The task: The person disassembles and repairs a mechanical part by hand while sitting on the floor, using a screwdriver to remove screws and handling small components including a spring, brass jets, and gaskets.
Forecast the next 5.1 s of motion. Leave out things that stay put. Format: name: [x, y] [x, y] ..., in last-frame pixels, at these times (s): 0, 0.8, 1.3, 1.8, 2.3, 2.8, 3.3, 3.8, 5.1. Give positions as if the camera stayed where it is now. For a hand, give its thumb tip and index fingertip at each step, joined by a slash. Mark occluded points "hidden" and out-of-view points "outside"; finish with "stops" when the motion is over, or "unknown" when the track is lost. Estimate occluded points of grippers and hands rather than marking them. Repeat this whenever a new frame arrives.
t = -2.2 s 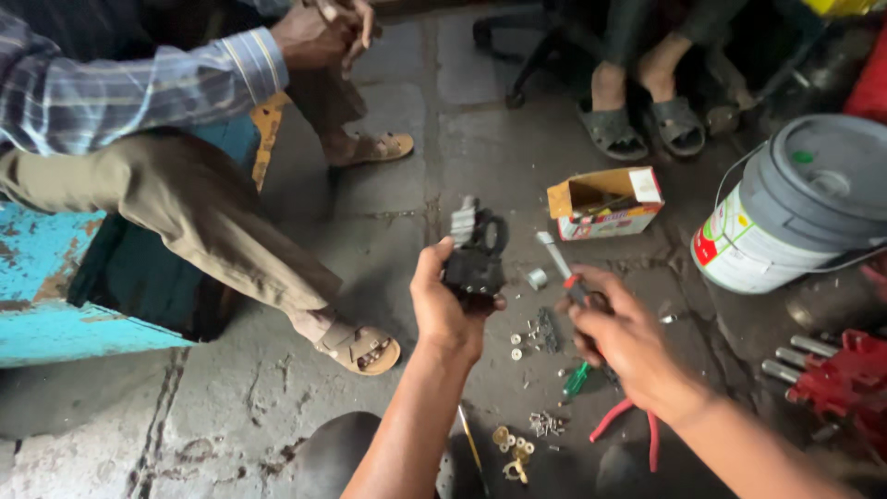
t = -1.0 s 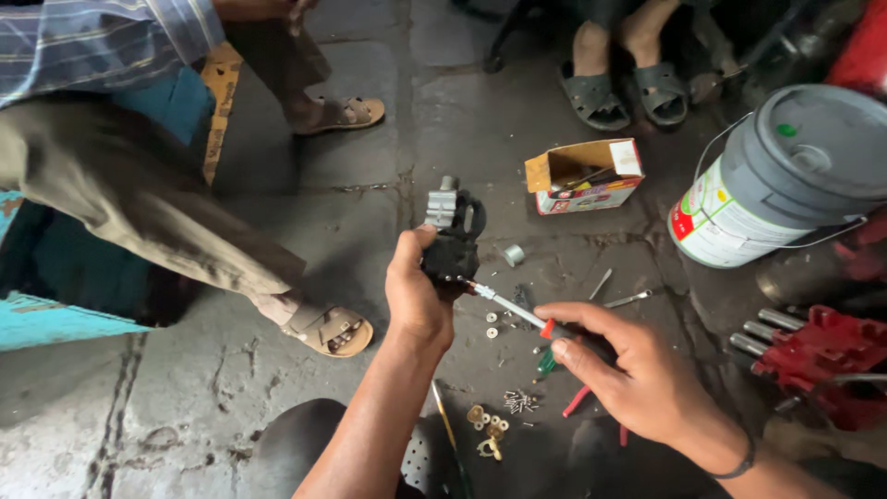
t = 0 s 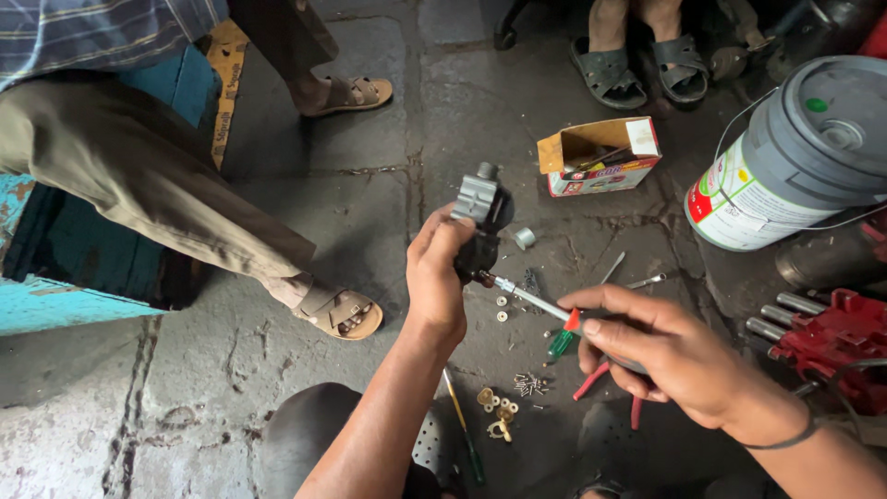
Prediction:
black and grey mechanical part: [480, 225] [482, 234] [474, 230] [472, 232] [454, 230] [471, 233] [477, 232] [475, 233] [483, 232]
red and grey socket screwdriver: [575, 322] [560, 309] [586, 298] [584, 288] [569, 275] [590, 273] [593, 268] [591, 276] [612, 259]
small metal screw: [489, 279] [493, 282] [489, 274] [487, 276] [472, 271] [494, 272] [498, 274] [496, 273] [510, 273]
left hand: [458, 227]/[476, 208] [479, 226]/[485, 223] [458, 220]/[473, 213] [454, 222]/[470, 219] [438, 221]/[452, 220] [455, 220]/[470, 225] [461, 225]/[474, 229] [458, 223]/[473, 225] [501, 244]/[491, 227]
right hand: [590, 323]/[556, 309] [579, 335]/[557, 300] [642, 270]/[595, 287] [610, 308]/[611, 268] [617, 299]/[619, 272] [643, 290]/[641, 272] [659, 262]/[643, 255] [634, 273]/[635, 265] [677, 247]/[671, 231]

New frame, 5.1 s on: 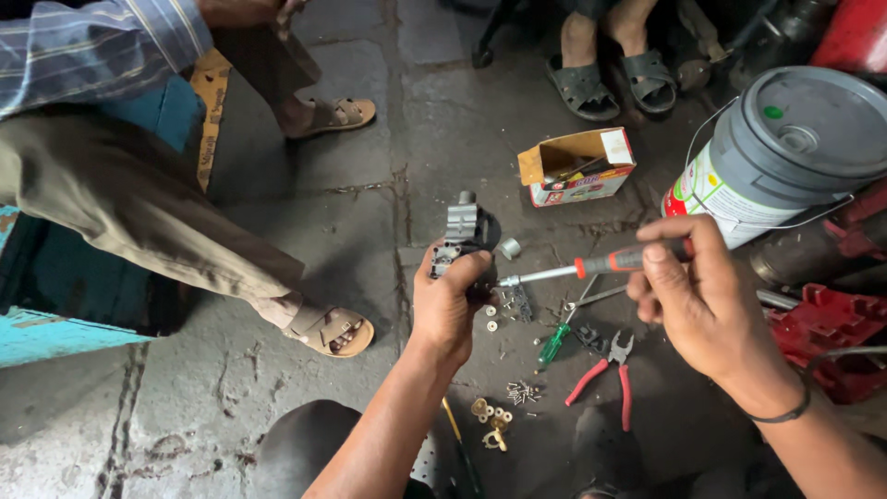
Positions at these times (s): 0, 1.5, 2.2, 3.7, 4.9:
black and grey mechanical part: [466, 245] [471, 252] [469, 254] [482, 249] [486, 247]
red and grey socket screwdriver: [589, 266] [585, 310] [587, 247] [519, 295] [537, 281]
left hand: [483, 256]/[474, 240] [494, 265]/[480, 244] [468, 247]/[479, 252] [487, 245]/[500, 245] [489, 243]/[496, 249]
right hand: [649, 252]/[643, 237] [594, 322]/[593, 297] [644, 242]/[643, 208] [522, 278]/[508, 201] [510, 280]/[523, 274]

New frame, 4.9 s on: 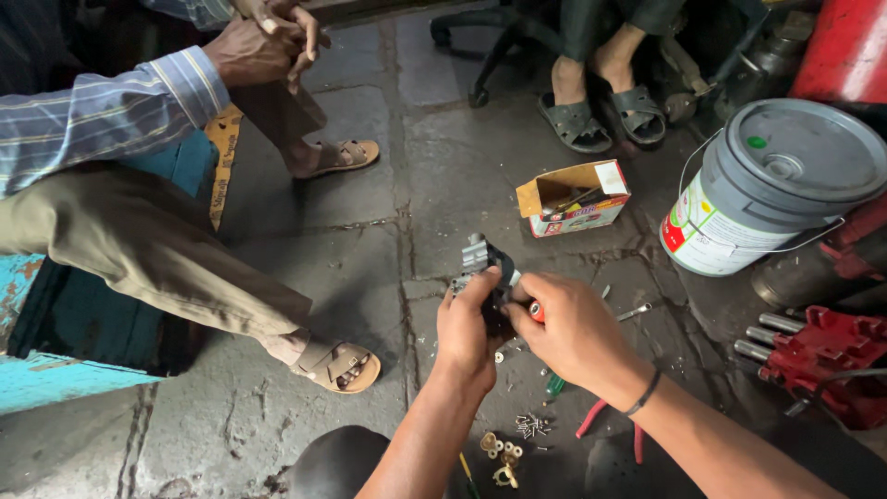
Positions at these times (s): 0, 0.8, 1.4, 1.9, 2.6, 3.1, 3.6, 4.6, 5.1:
black and grey mechanical part: [485, 277] [488, 284] [490, 282] [471, 284] [462, 274] [458, 281] [458, 281] [435, 274] [441, 271]
red and grey socket screwdriver: [535, 309] [543, 307] [543, 309] [565, 310] [600, 428] [606, 432] [605, 458] [595, 294] [558, 287]
left hand: [488, 274]/[495, 279] [491, 273]/[499, 285] [489, 270]/[500, 279] [465, 266]/[474, 276] [456, 259]/[469, 268] [455, 264]/[465, 275] [456, 264]/[466, 275] [426, 266]/[438, 267] [436, 270]/[443, 269]
right hand: [509, 309]/[522, 303] [512, 316]/[520, 300] [513, 316]/[513, 305] [537, 319]/[532, 309] [544, 429]/[542, 429] [549, 435]/[535, 427] [550, 464]/[534, 449] [631, 253]/[624, 261] [614, 267]/[600, 271]

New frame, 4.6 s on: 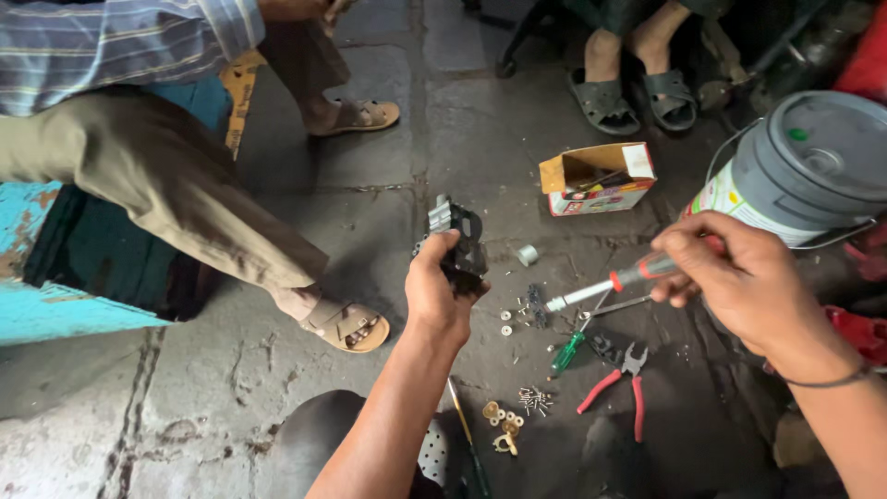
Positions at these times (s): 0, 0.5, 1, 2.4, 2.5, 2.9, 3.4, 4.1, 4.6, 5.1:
black and grey mechanical part: [456, 245] [463, 243] [466, 242] [474, 238] [476, 244] [470, 241] [456, 241] [470, 235] [473, 235] [477, 235]
red and grey socket screwdriver: [624, 277] [588, 267] [592, 268] [577, 315] [572, 315] [582, 296] [569, 294] [587, 276] [591, 261] [593, 267]
small metal screw: hidden [495, 272] [502, 272] [492, 290] [491, 297] [496, 288] [484, 286] [503, 279] stops
left hand: [449, 236]/[460, 238] [458, 240]/[465, 241] [461, 242]/[469, 243] [480, 264]/[476, 227] [483, 268]/[478, 238] [474, 257]/[473, 245] [464, 255]/[461, 247] [476, 251]/[472, 240] [479, 251]/[478, 240] [482, 254]/[480, 243]
right hand: [669, 237]/[658, 245] [651, 250]/[634, 254] [653, 249]/[636, 254] [594, 337]/[574, 298] [595, 337]/[566, 297] [604, 295]/[594, 287] [589, 314]/[583, 283] [631, 291]/[622, 262] [626, 273]/[623, 244] [634, 279]/[643, 240]

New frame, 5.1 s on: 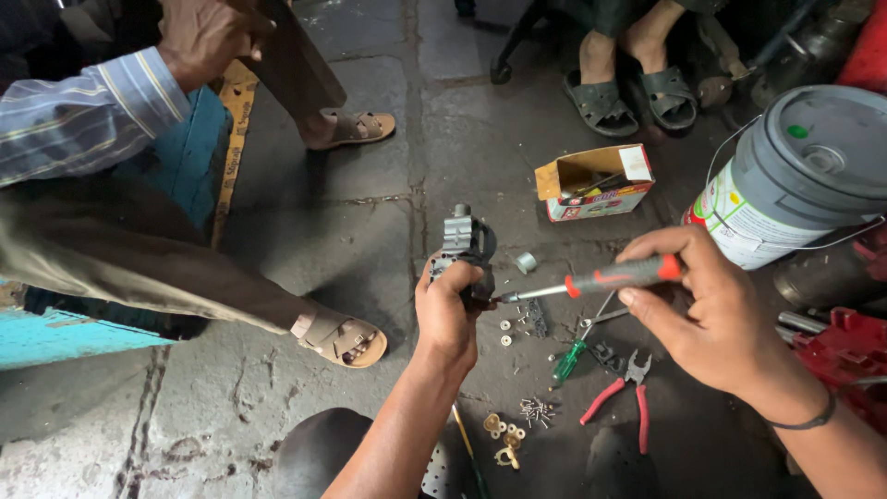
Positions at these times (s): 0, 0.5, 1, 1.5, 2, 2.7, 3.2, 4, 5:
red and grey socket screwdriver: [582, 284] [580, 291] [576, 287] [577, 291] [573, 289] [580, 288] [587, 281] [600, 273] [598, 277]
small metal screw: [496, 299] [494, 301] [491, 300] [491, 301] [487, 302] [491, 300] [500, 299] [514, 295] [512, 294]
right hand: [625, 296]/[632, 255] [614, 286]/[621, 277] [617, 286]/[620, 274] [616, 293]/[616, 274] [605, 286]/[611, 271] [618, 284]/[618, 266] [630, 278]/[629, 261] [637, 282]/[638, 238] [638, 267]/[648, 249]

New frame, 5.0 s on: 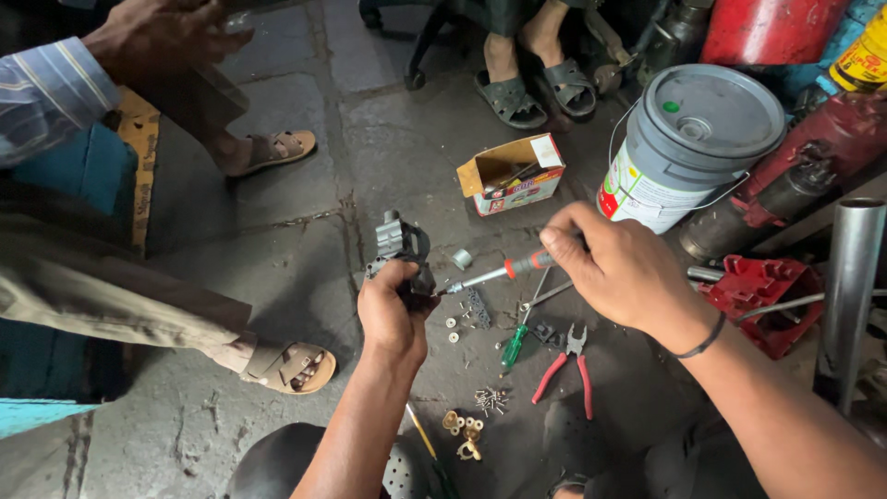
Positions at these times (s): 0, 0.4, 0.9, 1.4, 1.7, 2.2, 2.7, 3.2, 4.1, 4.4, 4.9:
black and grey mechanical part: [401, 259] [415, 271] [410, 271] [420, 269] [421, 270] [429, 264] [419, 265] [397, 265] [408, 254] [390, 255] [380, 260]
red and grey socket screwdriver: [518, 265] [524, 269] [527, 271] [530, 253] [533, 243] [492, 303] [497, 299] [564, 412] [518, 269] [508, 298] [479, 316]
small metal screw: [442, 292] [453, 301] [450, 300] [461, 298] [461, 298] [461, 299] [461, 299] hidden hidden hidden hidden
left hand: [406, 266]/[409, 263] [417, 275]/[422, 272] [409, 276]/[411, 272] [416, 273]/[420, 273] [414, 273]/[421, 269] [426, 269]/[434, 268] [422, 264]/[421, 266] [396, 258]/[406, 263] [376, 234]/[408, 239] [361, 244]/[389, 243] [362, 250]/[377, 251]
right hand: [551, 251]/[558, 233] [553, 250]/[555, 226] [546, 249]/[555, 236] [555, 232]/[556, 196] [581, 226]/[570, 189] [457, 302]/[472, 305] [467, 306]/[471, 295] [497, 403]/[499, 401] [523, 271]/[537, 256] [537, 329]/[534, 318] [489, 328]/[498, 329]

